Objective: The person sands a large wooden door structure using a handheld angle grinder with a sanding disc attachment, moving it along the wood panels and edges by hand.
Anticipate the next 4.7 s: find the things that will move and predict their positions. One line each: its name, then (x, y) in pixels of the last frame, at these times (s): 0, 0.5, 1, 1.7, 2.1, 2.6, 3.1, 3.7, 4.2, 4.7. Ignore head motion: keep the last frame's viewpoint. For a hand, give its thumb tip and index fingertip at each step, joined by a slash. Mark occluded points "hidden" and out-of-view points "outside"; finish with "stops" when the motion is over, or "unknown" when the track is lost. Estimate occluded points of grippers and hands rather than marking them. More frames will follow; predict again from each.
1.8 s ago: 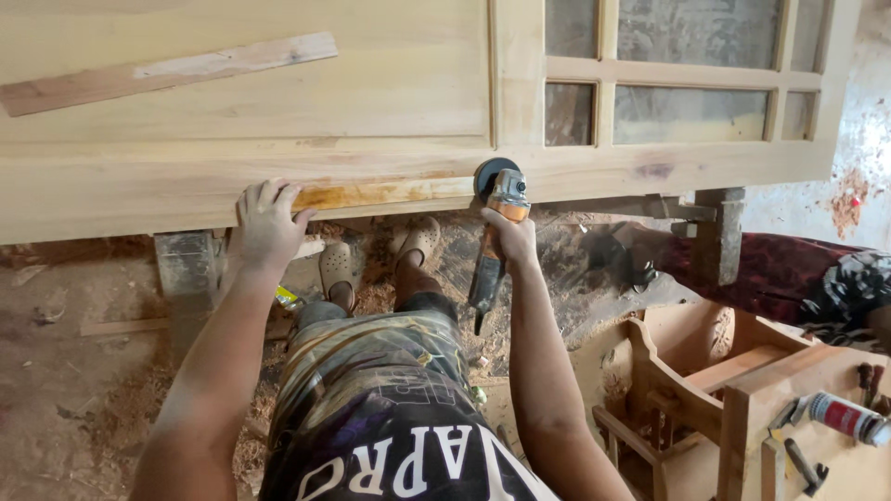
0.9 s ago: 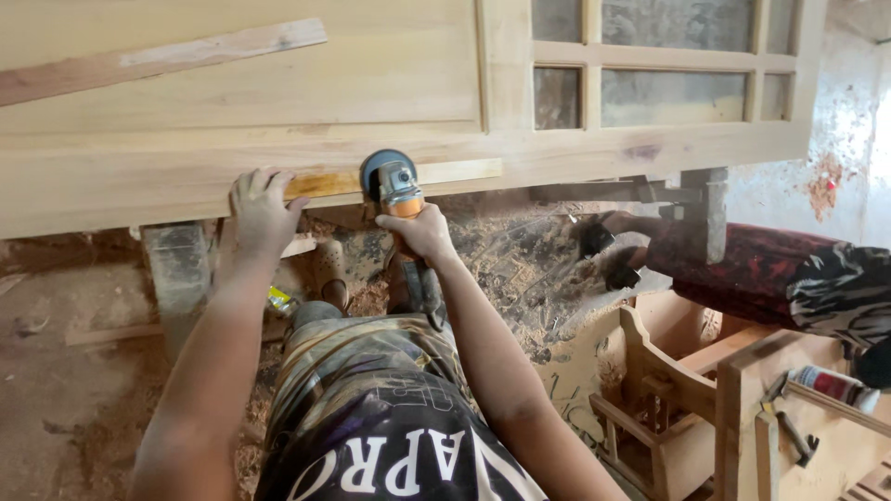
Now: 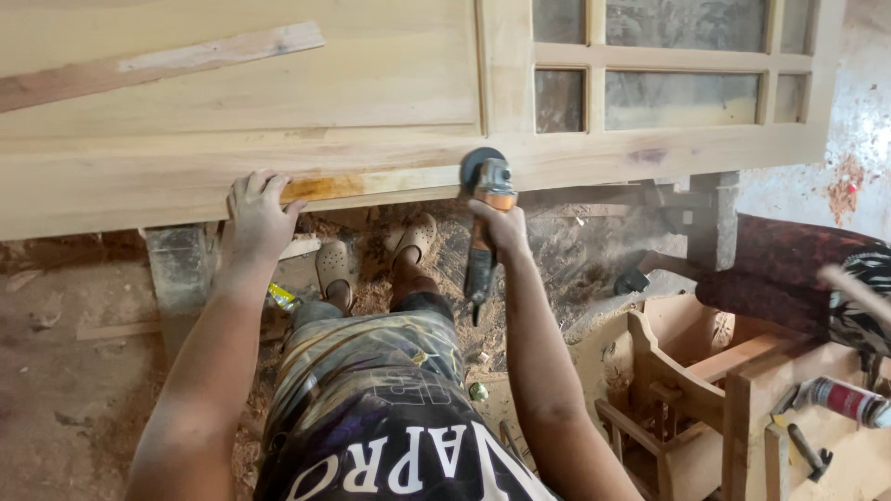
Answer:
orange and black angle grinder: (493, 209) (395, 212) (539, 231) (526, 240) (484, 236) (387, 224) (463, 209) (462, 192) (411, 198) (430, 199)
pale yellow wooden strip: (373, 182) (358, 182) (381, 183) (324, 168) (357, 174) (341, 178) stops
left hand: (303, 202)/(288, 179) (303, 201)/(288, 177) (349, 199)/(329, 170) (335, 170)/(335, 173) (342, 201)/(338, 199) (272, 199)/(271, 175) stops
right hand: (471, 207)/(480, 208) (376, 225)/(393, 224) (523, 224)/(528, 225) (514, 239)/(514, 234) (461, 240)/(469, 234) (367, 237)/(383, 230) (439, 218)/(451, 218) (442, 194)/(451, 193) (385, 207)/(401, 209) (406, 211)/(422, 211)

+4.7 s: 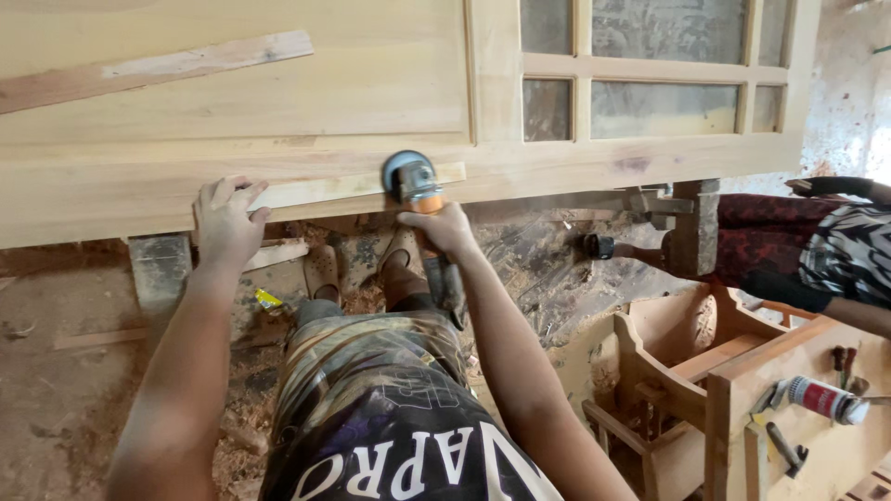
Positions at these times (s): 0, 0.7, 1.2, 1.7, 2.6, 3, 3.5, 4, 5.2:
orange and black angle grinder: (426, 209) (478, 238) (410, 228) (474, 221) (386, 221) (477, 228) (449, 221) (437, 233) (543, 257)
pale yellow wooden strip: (343, 186) (338, 197) (336, 197) (340, 199) (344, 200) (348, 197) (339, 198) (357, 195) (613, 148)
left hand: (268, 211)/(265, 187) (276, 222)/(272, 206) (276, 219)/(265, 196) (272, 219)/(268, 197) (274, 217)/(269, 194) (273, 218)/(268, 195) (273, 218)/(267, 195) (273, 216)/(266, 193) (270, 51)/(260, 12)
right hand: (403, 221)/(418, 221) (453, 243)/(463, 241) (389, 243)/(404, 238) (454, 220)/(462, 219) (369, 236)/(384, 236) (454, 235)/(464, 234) (424, 225)/(435, 226) (415, 247)/(427, 246) (525, 259)/(527, 252)

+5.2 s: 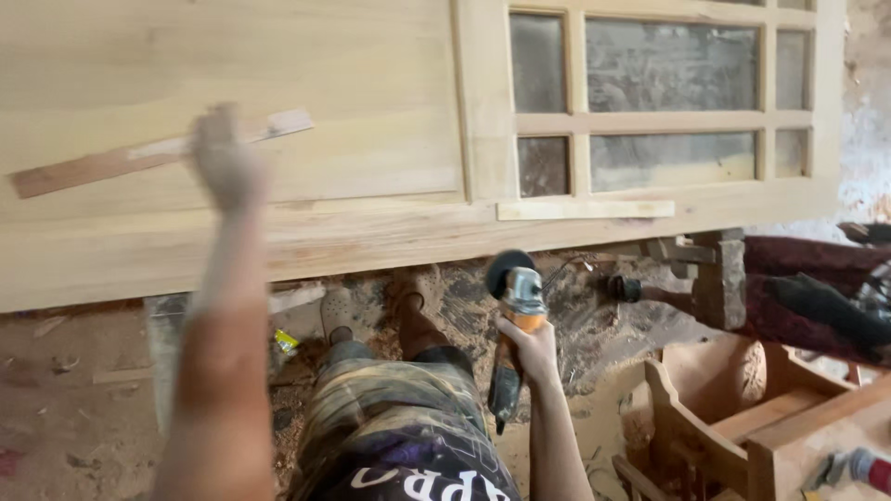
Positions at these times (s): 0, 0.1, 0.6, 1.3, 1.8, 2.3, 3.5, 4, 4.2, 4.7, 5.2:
orange and black angle grinder: (522, 323) (496, 316) (432, 317) (388, 296) (425, 289) (508, 277) (494, 295) (490, 279) (452, 281) (395, 295) (507, 288)
reddish-brown and white wooden strip: (164, 152) (162, 155) (294, 237) (340, 249) (379, 247) stops
left hand: (249, 140)/(238, 109) (179, 154)/(150, 120) (261, 246)/(266, 242) (251, 285)/(247, 264) (303, 276)/(297, 255) (297, 277)/(295, 256) (306, 272)/(302, 249) (306, 274)/(300, 252) (304, 275)/(299, 251) stops
right hand: (502, 325)/(506, 317) (472, 318)/(478, 311) (408, 325)/(417, 316) (367, 311)/(384, 307) (402, 304)/(417, 303) (484, 276)/(494, 278) (469, 302)/(481, 299) (468, 276)/(478, 277) (427, 284)/(439, 283) (372, 307)/(388, 303) (483, 287)/(494, 286)

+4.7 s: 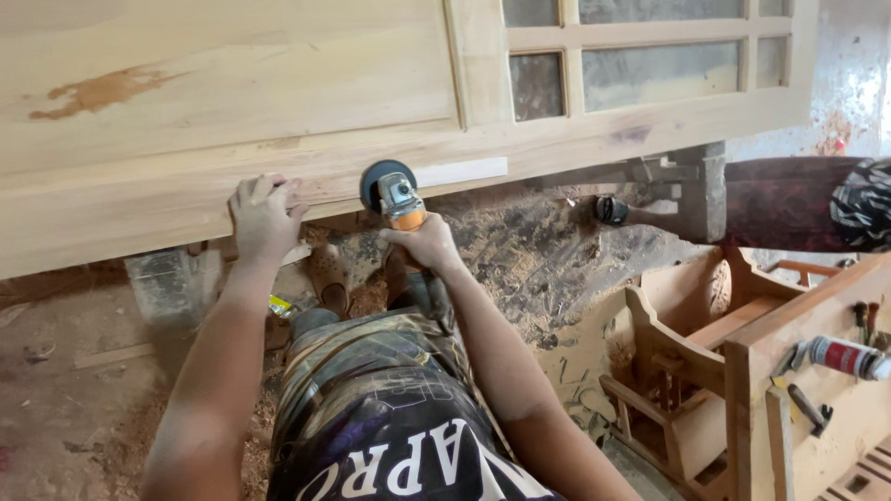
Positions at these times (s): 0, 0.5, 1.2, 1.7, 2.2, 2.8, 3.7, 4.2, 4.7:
orange and black angle grinder: (406, 221) (519, 206) (383, 219) (466, 192) (475, 188) (407, 190) (497, 190) (438, 192) (364, 202)
reddish-brown and white wooden strip: (370, 185) (379, 182) (330, 177) (339, 174) (337, 177) (330, 176) (342, 177) (330, 178) (324, 177)
left hand: (307, 208)/(296, 183) (301, 209)/(293, 186) (253, 206)/(241, 180) (256, 204)/(244, 184) (257, 208)/(245, 185) (255, 206)/(242, 182) (256, 209)/(242, 185) (255, 208)/(241, 184) (255, 201)/(243, 178)
right hand: (386, 235)/(399, 231) (496, 206)/(505, 206) (366, 239)/(384, 232) (440, 203)/(454, 202) (453, 190)/(461, 191) (382, 198)/(395, 199) (473, 195)/(481, 194) (412, 197)/(425, 195) (345, 219)/(364, 217)

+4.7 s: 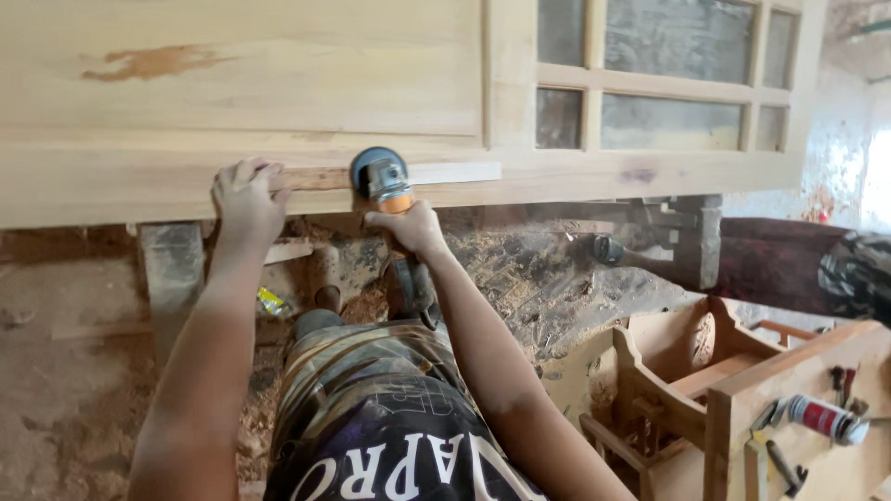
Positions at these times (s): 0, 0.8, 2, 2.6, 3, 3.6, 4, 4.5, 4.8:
orange and black angle grinder: (394, 206) (572, 252) (403, 219) (499, 207) (478, 210) (418, 210) (453, 222) (507, 219) (470, 214)
reddish-brown and white wooden strip: (356, 177) (397, 176) (358, 181) (360, 181) stops
left hand: (287, 192)/(279, 168) (435, 171)/(434, 162) (295, 197)/(281, 173) (292, 198)/(279, 176) (296, 199)/(285, 176) stops
right hand: (374, 219)/(391, 220) (559, 250)/(558, 245) (384, 236)/(401, 235) (479, 206)/(486, 209) (457, 207)/(462, 210) (391, 218)/(407, 221) (428, 233)/(442, 232) (484, 219)/(491, 218) (444, 219)/(456, 221)

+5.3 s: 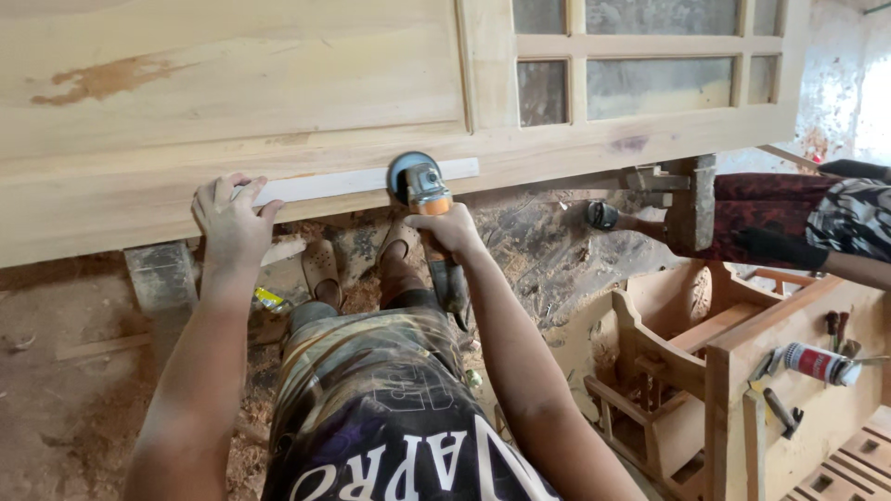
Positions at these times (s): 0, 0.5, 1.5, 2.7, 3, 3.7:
orange and black angle grinder: (433, 209) (532, 235) (403, 214) (443, 187) (408, 193) (455, 201)
left hand: (281, 207)/(262, 184) (292, 209)/(275, 176) (266, 212)/(261, 187) stops
right hand: (409, 223)/(424, 223) (515, 220)/(522, 223) (382, 235)/(398, 230) (419, 193)/(432, 191) (384, 207)/(399, 204) (434, 215)/(448, 214)

